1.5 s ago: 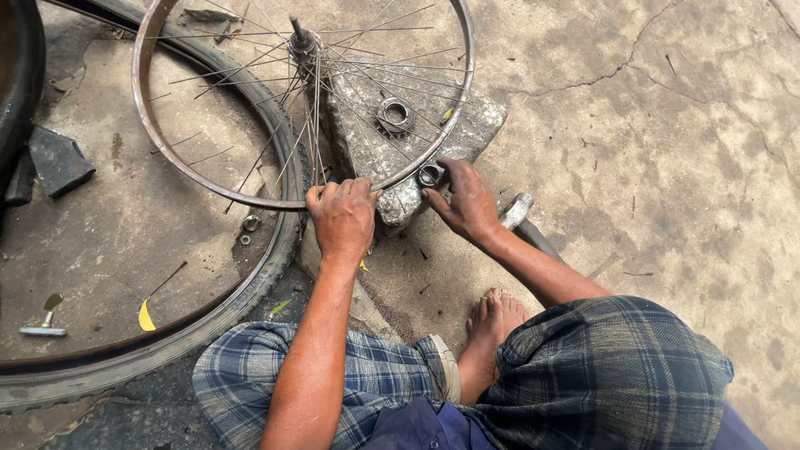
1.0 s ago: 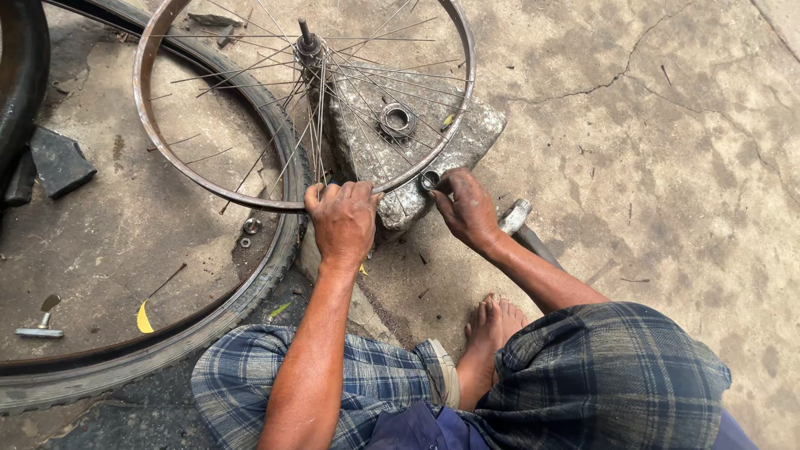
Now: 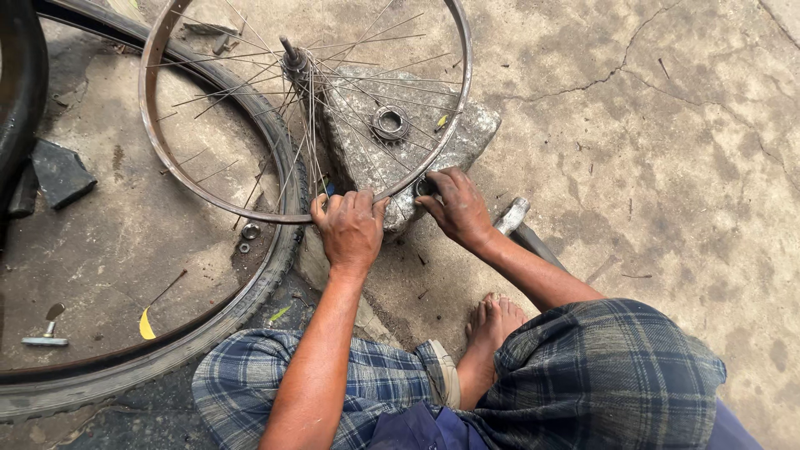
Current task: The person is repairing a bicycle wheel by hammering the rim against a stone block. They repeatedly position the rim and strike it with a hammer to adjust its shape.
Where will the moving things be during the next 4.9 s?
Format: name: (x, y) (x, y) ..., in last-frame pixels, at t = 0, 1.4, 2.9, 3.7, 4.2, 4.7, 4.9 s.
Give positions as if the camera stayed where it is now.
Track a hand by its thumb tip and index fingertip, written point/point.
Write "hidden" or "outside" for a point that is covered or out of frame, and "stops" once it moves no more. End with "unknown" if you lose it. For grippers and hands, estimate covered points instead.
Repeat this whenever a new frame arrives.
spoked metal bicycle wheel rim: (305, 77) (308, 81) (289, 102) (285, 100) (308, 130) (286, 118) (287, 114)
steel hammer with dark handle: (524, 234) (524, 234) (657, 154) (538, 159) (547, 228) (539, 239) (539, 239)
small metal ring cup: (425, 188) (435, 186) (435, 186) (435, 186) (435, 186) (483, 284) (474, 243)
left hand: (385, 202)/(369, 196) (386, 203)/(373, 197) (386, 196)/(371, 200) (385, 197)/(371, 190) (391, 205)/(371, 188) (366, 200)/(354, 191) (325, 189)/(316, 182)
right hand: (416, 204)/(431, 175) (441, 205)/(451, 174) (556, 205)/(565, 186) (557, 193)/(556, 176) (549, 241)/(564, 227) (489, 288)/(492, 272) (478, 250)/(475, 233)

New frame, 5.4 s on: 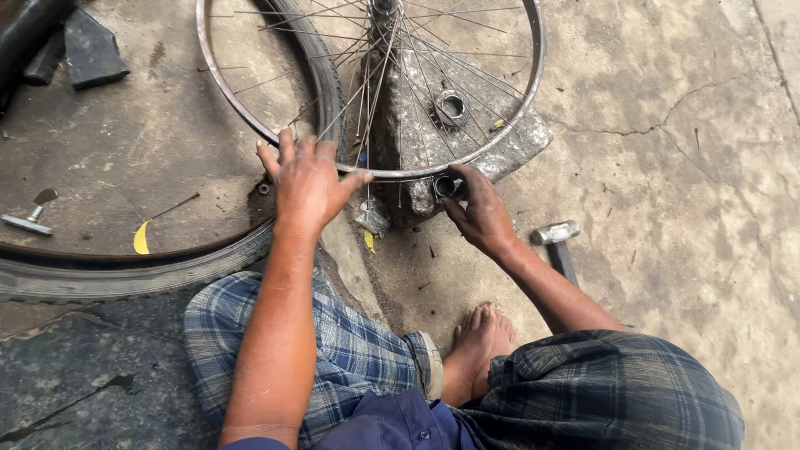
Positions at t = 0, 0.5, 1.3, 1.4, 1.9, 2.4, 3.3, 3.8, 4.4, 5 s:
spoked metal bicycle wheel rim: (371, 37) (376, 36) (371, 30) (371, 29) (358, 30) (363, 46) (355, 31) (373, 38) (380, 43) (385, 36)
steel hammer with dark handle: (560, 256) (560, 256) (560, 256) (560, 256) (553, 251) (761, 176) (530, 269) stops
small metal ring cup: (445, 186) (447, 191) (450, 183) (450, 183) (450, 183) (450, 183) (450, 183) (450, 183) (456, 238) (450, 181)
left hand: (368, 174)/(329, 144) (380, 178)/(347, 155) (380, 178)/(342, 158) (380, 177)/(342, 157) (376, 170)/(337, 151) (373, 169)/(334, 148) (376, 167)/(344, 153) (366, 146)/(333, 123) (374, 167)/(348, 150) (373, 177)/(342, 156)
right hand: (441, 200)/(451, 166) (441, 205)/(461, 162) (453, 202)/(476, 159) (482, 204)/(505, 172) (551, 275)/(561, 278) (680, 232)/(728, 194) (529, 282)/(530, 270) (442, 301)/(438, 271) (454, 254)/(452, 231) (445, 199)/(455, 175)

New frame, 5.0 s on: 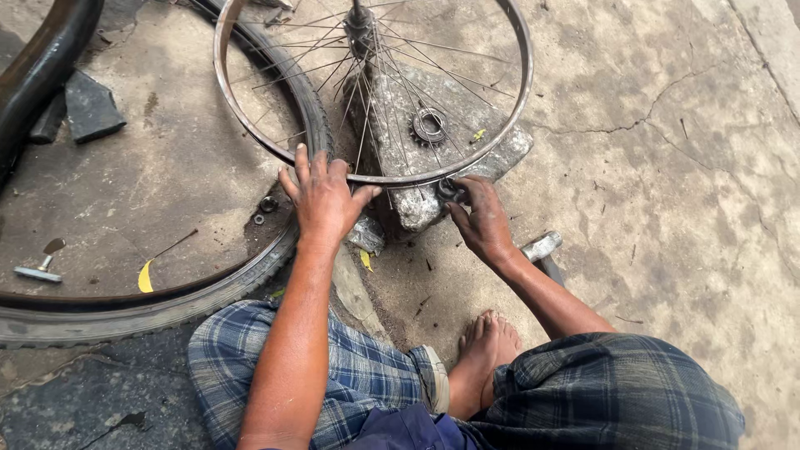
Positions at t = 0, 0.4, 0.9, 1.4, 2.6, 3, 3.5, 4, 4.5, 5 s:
spoked metal bicycle wheel rim: (374, 60) (376, 65) (379, 79) (383, 73) (376, 49) (378, 46) (377, 50) (373, 52) (357, 44) (360, 65)
steel hammer with dark handle: (548, 262) (548, 262) (548, 262) (548, 262) (548, 262) (548, 262) (548, 262) (545, 256) (541, 260) (670, 193)
left hand: (376, 192)/(344, 175) (370, 185)/(348, 170) (370, 185)/(352, 173) (370, 184)/(348, 169) (366, 182)/(344, 168) stops
right hand: (447, 207)/(455, 182) (443, 205)/(449, 196) (446, 187)/(451, 184) (447, 193)/(455, 199) (436, 199)/(459, 193) (437, 199)/(456, 193) (440, 198)/(461, 174) (535, 260)/(561, 256) (534, 273)/(529, 274) (584, 230)/(604, 194)

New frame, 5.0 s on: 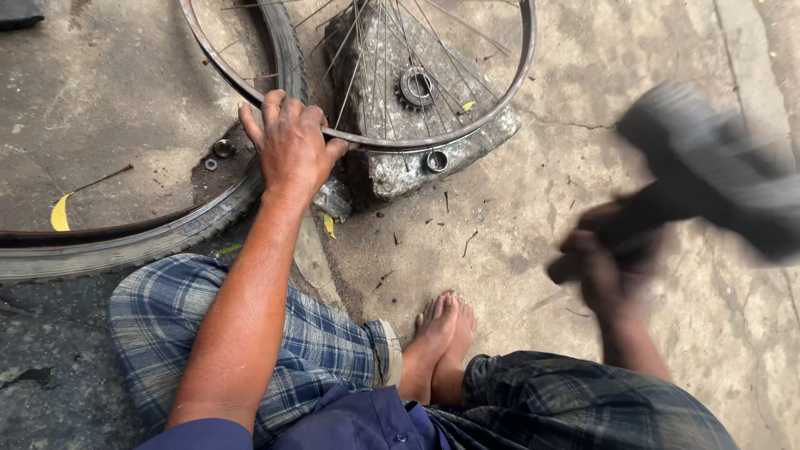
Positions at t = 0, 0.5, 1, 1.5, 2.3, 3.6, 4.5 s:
spoked metal bicycle wheel rim: (356, 19) outside outside (358, 1) outside (379, 97) (380, 12)
steel hammer with dark handle: (662, 204) (588, 174) (475, 209) (582, 182) (523, 190) (512, 264) (523, 262)
right hand: (567, 229)/(591, 196) (562, 229)/(571, 197) (477, 247)/(482, 219) (537, 224)/(551, 188) (499, 225)/(512, 201) (510, 271)/(508, 274) (444, 271)/(451, 250)

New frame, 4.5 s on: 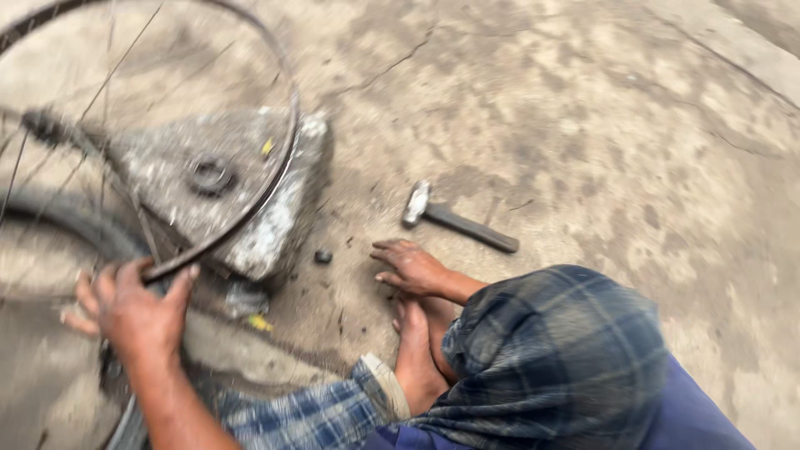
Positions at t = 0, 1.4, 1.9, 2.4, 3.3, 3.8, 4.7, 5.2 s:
spoked metal bicycle wheel rim: (125, 138) hidden hidden (148, 157) (133, 130) (141, 152) (120, 155) (131, 141)
small metal ring cup: (322, 256) (322, 256) (322, 256) (322, 256) (331, 252) (335, 250) (274, 226) (274, 226)
right hand: (382, 279)/(377, 255) (359, 297)/(354, 285) (355, 306)/(349, 295) (360, 305)/(355, 296) (336, 274)/(306, 254) (334, 257)/(326, 237) (286, 221)/(300, 211) (281, 198)/(294, 203)

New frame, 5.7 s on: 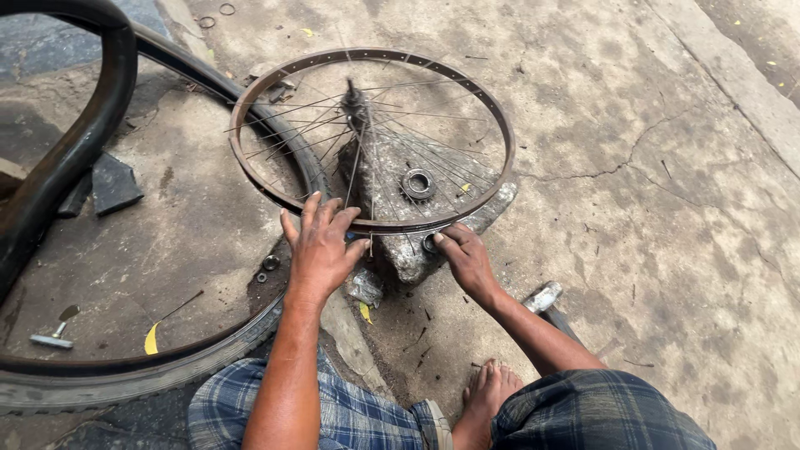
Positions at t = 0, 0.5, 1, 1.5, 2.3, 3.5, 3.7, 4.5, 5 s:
spoked metal bicycle wheel rim: (372, 140) (371, 119) (372, 126) (376, 131) (358, 126) stops
steel hammer with dark handle: (552, 314) (552, 314) (552, 314) (554, 315) (578, 242) (506, 246) (554, 221) (455, 249) (531, 236)
left hand: (365, 242)/(354, 213) (360, 241)/(352, 224) (359, 243)/(352, 229) (360, 238)/(353, 221) (359, 237)/(347, 219) (359, 236)/(349, 218) stops
right hand: (438, 234)/(434, 240) (434, 244)/(448, 248) (448, 252)/(453, 257) (545, 327)/(570, 315) (578, 291)/(582, 267) (516, 269)/(515, 252) (535, 261)/(541, 236) (480, 275)/(486, 254) (531, 264)/(530, 242)

